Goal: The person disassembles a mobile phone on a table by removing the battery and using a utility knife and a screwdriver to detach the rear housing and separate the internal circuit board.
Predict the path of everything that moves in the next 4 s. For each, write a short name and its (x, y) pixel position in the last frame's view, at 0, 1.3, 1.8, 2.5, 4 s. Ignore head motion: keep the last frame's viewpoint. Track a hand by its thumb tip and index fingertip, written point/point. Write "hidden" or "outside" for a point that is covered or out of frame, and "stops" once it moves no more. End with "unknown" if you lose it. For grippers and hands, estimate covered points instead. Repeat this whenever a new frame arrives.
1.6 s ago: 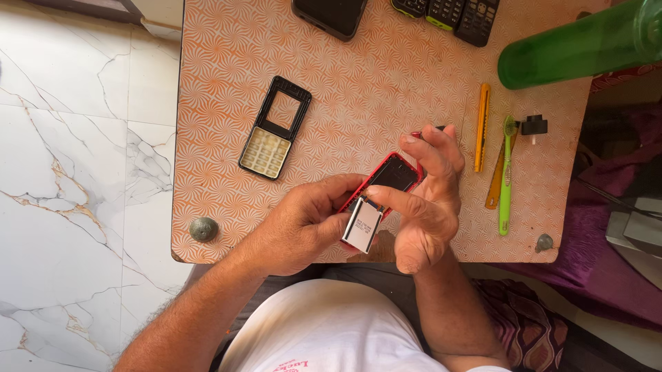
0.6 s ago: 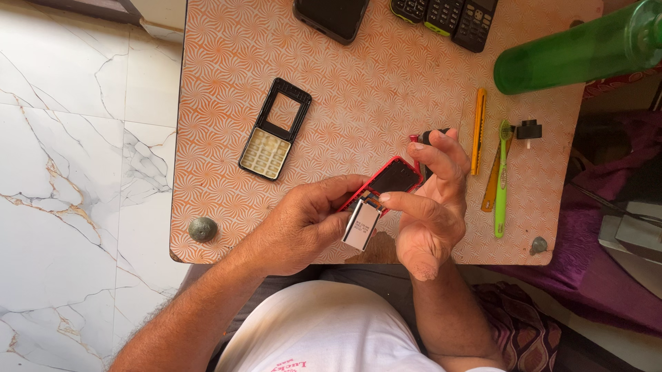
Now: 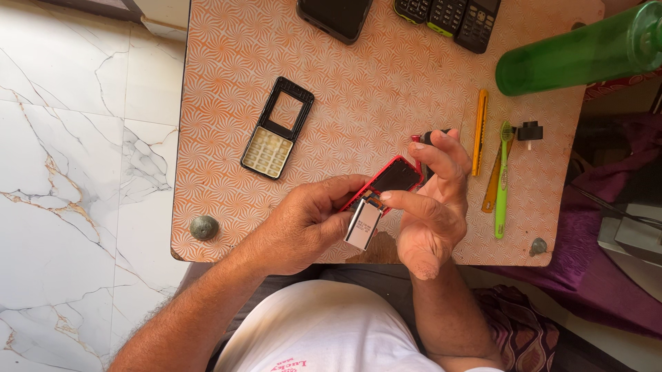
red mobile phone body: (380, 198) (378, 195) (378, 194) (377, 192) (373, 187)
left hand: (360, 218)/(382, 187) (361, 214)/(382, 184) (359, 212)/(377, 185) (360, 212)/(377, 184) (341, 220)/(371, 173)
right hand: (436, 282)/(384, 198) (435, 287)/(400, 202) (426, 277)/(454, 185) (434, 277)/(462, 186) (396, 191)/(434, 162)

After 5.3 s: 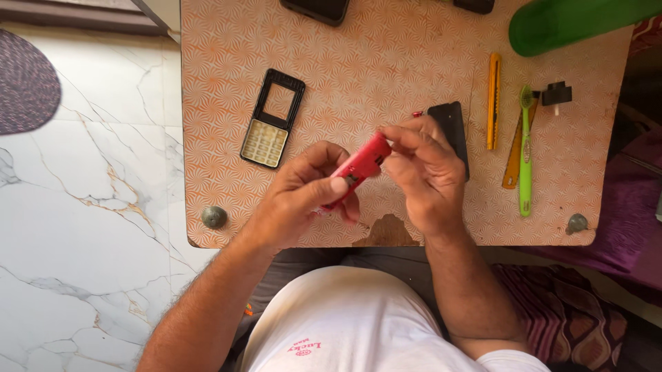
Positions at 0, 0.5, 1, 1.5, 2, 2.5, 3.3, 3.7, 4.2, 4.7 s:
red mobile phone body: (355, 172) (345, 181) (344, 185) (344, 185) (347, 186) (350, 185) (353, 207) (339, 189) (335, 191) (335, 202)
left hand: (342, 179)/(357, 166) (317, 157)/(356, 174) (315, 162)/(352, 178) (314, 163)/(352, 177) (317, 164)/(354, 176) (327, 176)/(347, 178) (356, 237)/(365, 194) (352, 208)/(357, 171) (343, 191)/(355, 165) (337, 199)/(357, 183)
right hand: (389, 160)/(387, 138) (399, 167)/(391, 138) (401, 172)/(393, 143) (400, 175)/(393, 144) (397, 181)/(392, 145) (391, 183)/(391, 155) (382, 187)/(379, 171) (391, 180)/(405, 179) (480, 133)/(507, 110) (495, 113)/(505, 108)

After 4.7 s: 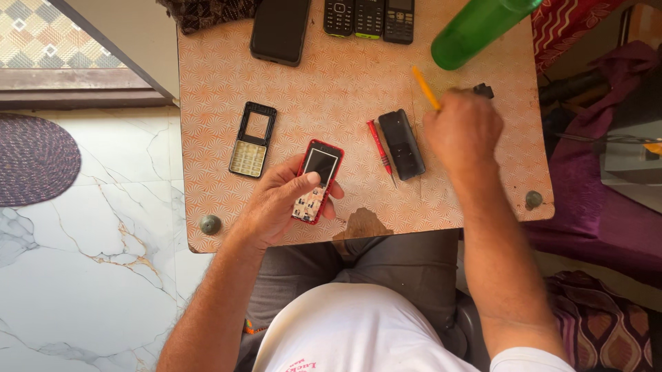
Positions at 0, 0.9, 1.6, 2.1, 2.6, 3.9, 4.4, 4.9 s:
red mobile phone body: (316, 182) (313, 170) (305, 162) (308, 163) (309, 164) (301, 153) stops
yellow utility knife: (433, 101) (375, 160) (368, 181) (367, 185) (366, 187) (373, 202) (377, 200) (381, 196)
shiny keypad membrane sheet: (307, 205) (308, 191) (304, 185) (306, 185) (306, 185) (309, 173) stops
left hand: (316, 175)/(332, 168) (301, 180)/(326, 145) (300, 174)/(316, 142) (306, 173)/(319, 144) (304, 176)/(321, 145) (301, 166)/(307, 133) (299, 166)/(306, 134) (301, 174)/(310, 140)
right hand: (436, 109)/(443, 105) (375, 174)/(366, 163) (373, 183)/(359, 174) (367, 185)/(367, 188) (365, 183)/(369, 195) (350, 186)/(356, 177) (354, 189)/(358, 181) (360, 190)/(361, 184)

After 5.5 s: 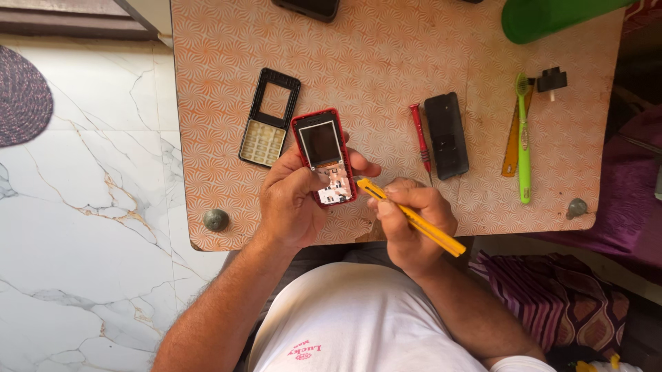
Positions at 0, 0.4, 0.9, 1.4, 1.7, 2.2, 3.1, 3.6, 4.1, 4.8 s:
red mobile phone body: (325, 158) (329, 154) (318, 148) (320, 148) (321, 148) (318, 146) (313, 144) (315, 147) (321, 149) (344, 160)
yellow utility knife: (411, 216) (413, 210) (383, 235) (378, 237) (375, 240) (367, 241) (347, 243) (358, 251) (391, 242) (427, 223)
shiny keypad membrane sheet: (333, 183) (338, 179) (333, 173) (334, 173) (334, 173) (332, 170) (330, 168) (331, 170) (338, 172) (348, 186)
left hand: (324, 183)/(341, 135) (312, 163)/(342, 129) (288, 141)/(339, 120) (293, 143)/(339, 120) (295, 145)/(339, 119) (294, 147)/(334, 118) (290, 142)/(329, 115) (293, 147)/(331, 116) (319, 177)/(332, 115) (323, 184)/(357, 128)
right hand: (389, 200)/(395, 195) (387, 195)/(394, 188) (357, 215)/(364, 208) (352, 217)/(361, 208) (350, 218)/(358, 212) (345, 221)/(348, 215) (330, 229)/(326, 226) (339, 224)/(343, 226) (363, 219)/(376, 214) (414, 228)/(411, 198)

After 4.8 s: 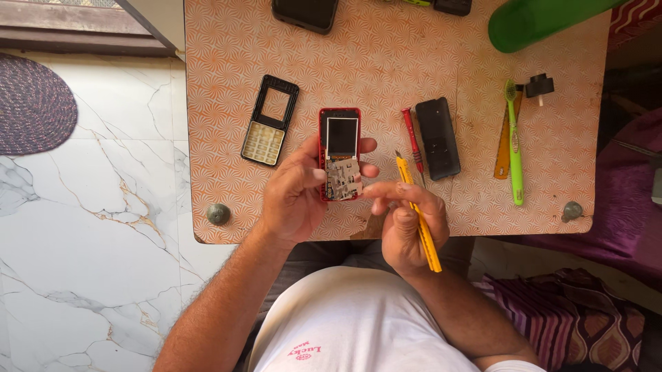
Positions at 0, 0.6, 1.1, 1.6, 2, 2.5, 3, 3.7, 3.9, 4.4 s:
yellow utility knife: (418, 213) (402, 198) (398, 194) (402, 191) (402, 190) (402, 190) (409, 193) (408, 214) (419, 184) (419, 216)
shiny keypad membrane sheet: (343, 179) (343, 177) (346, 177) (343, 179) (343, 179) (343, 180) (343, 179) (340, 181) (338, 178) (334, 189)
left hand: (319, 176)/(352, 126) (317, 176)/(352, 127) (329, 179)/(353, 129) (336, 183)/(354, 130) (340, 179)/(356, 130) (334, 181)/(357, 131) (338, 177)/(354, 135) (338, 180)/(351, 126) (335, 178)/(351, 125) (327, 180)/(351, 136)
right hand: (405, 218)/(403, 190) (358, 189)/(385, 169) (356, 188)/(377, 168) (351, 191)/(383, 166) (352, 189)/(382, 165) (353, 188)/(382, 165) (361, 186)/(393, 166) (382, 201)/(393, 195) (400, 169)/(417, 156) (398, 207)/(406, 200)

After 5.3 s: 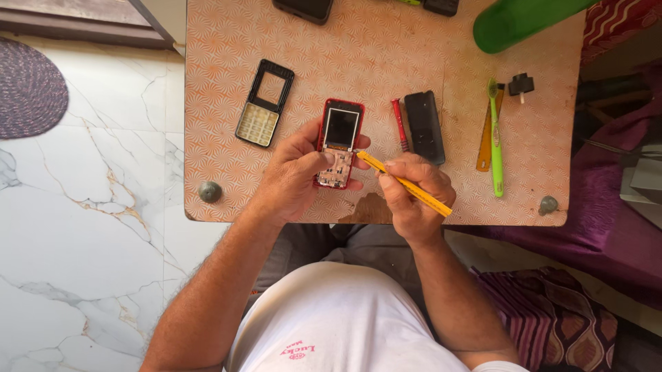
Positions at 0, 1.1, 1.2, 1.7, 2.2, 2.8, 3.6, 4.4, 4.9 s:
red mobile phone body: (339, 144) (339, 142) (339, 141) (341, 143) (337, 140) (335, 140) (349, 157) stops
yellow utility knife: (404, 183) (408, 177) (404, 177) (393, 184) (388, 196) (515, 179) (430, 185) (392, 163) (395, 158)
shiny keypad membrane sheet: (335, 168) (335, 166) (335, 165) (338, 167) (337, 173) (456, 148) (425, 135) hidden hidden
left hand: (332, 159)/(350, 116) (332, 153)/(348, 112) (332, 154)/(349, 113) (340, 157)/(352, 117) (321, 140)/(346, 114) (318, 134)/(345, 115) (339, 170)/(360, 132) (336, 176)/(359, 129) (339, 172)/(359, 127)
right hand: (387, 175)/(393, 170) (391, 174)/(395, 164) (387, 176)/(391, 165) (355, 177)/(368, 163) (351, 178)/(367, 175) (472, 154)/(489, 150) (403, 163)/(413, 157) (350, 162)/(379, 140) (350, 163)/(382, 136)

